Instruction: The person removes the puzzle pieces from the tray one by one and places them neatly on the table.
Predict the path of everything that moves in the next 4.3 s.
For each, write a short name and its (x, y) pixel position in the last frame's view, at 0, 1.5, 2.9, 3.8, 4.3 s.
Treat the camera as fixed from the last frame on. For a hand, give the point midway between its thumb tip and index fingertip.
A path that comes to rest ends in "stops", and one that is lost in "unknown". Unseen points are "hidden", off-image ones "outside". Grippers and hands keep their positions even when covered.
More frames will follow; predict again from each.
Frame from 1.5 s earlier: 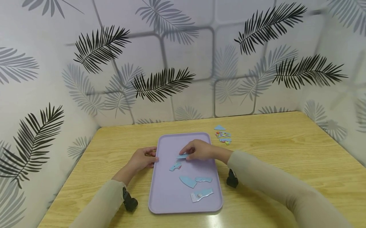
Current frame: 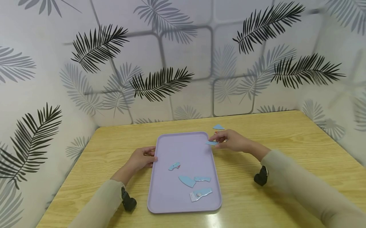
long light blue puzzle piece with a straight edge: (212, 143) (226, 146) stops
right hand: (211, 142) (224, 143) (224, 144) (217, 141) (203, 143)

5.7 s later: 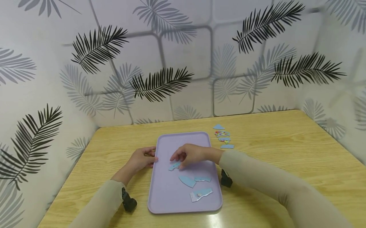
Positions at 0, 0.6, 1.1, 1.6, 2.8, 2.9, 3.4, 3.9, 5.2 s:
small jagged light blue puzzle piece: (174, 166) (174, 166) (175, 167) (175, 167) (193, 155) (196, 154) (212, 153) (225, 152) (230, 153)
right hand: (177, 161) (176, 164) (177, 165) (177, 165) (192, 154) (195, 153) (209, 152) (221, 149) (226, 151)

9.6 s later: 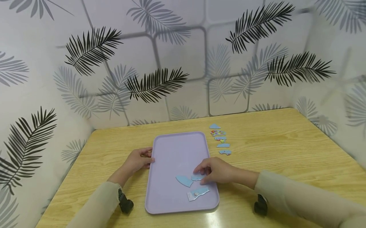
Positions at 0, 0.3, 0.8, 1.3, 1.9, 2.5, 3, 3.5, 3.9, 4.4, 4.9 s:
wavy light blue puzzle strip: (198, 177) (198, 177) (197, 178) (197, 178) (197, 178) (198, 178) (197, 179) (199, 172) (205, 165) (215, 158) (226, 157)
right hand: (198, 174) (197, 174) (198, 173) (198, 172) (199, 172) (199, 173) (199, 174) (201, 168) (206, 161) (215, 156) (225, 154)

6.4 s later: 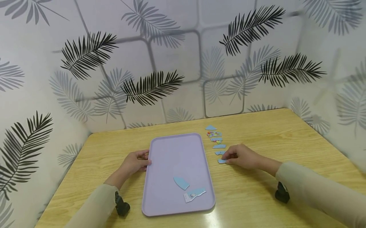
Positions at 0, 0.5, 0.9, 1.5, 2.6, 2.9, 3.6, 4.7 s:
right hand: (222, 158) (222, 158) (221, 157) (219, 153) (190, 169) (184, 174) (181, 178) (184, 175)

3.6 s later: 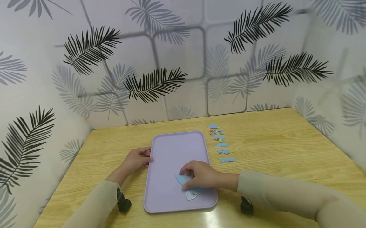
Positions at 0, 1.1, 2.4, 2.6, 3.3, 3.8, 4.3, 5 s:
large curved pointed light blue puzzle piece: (183, 180) (184, 177) (194, 170) (197, 168) (211, 166) (224, 167) (230, 168) (230, 166)
right hand: (183, 176) (186, 173) (194, 166) (197, 165) (210, 162) (222, 162) (227, 163) (227, 162)

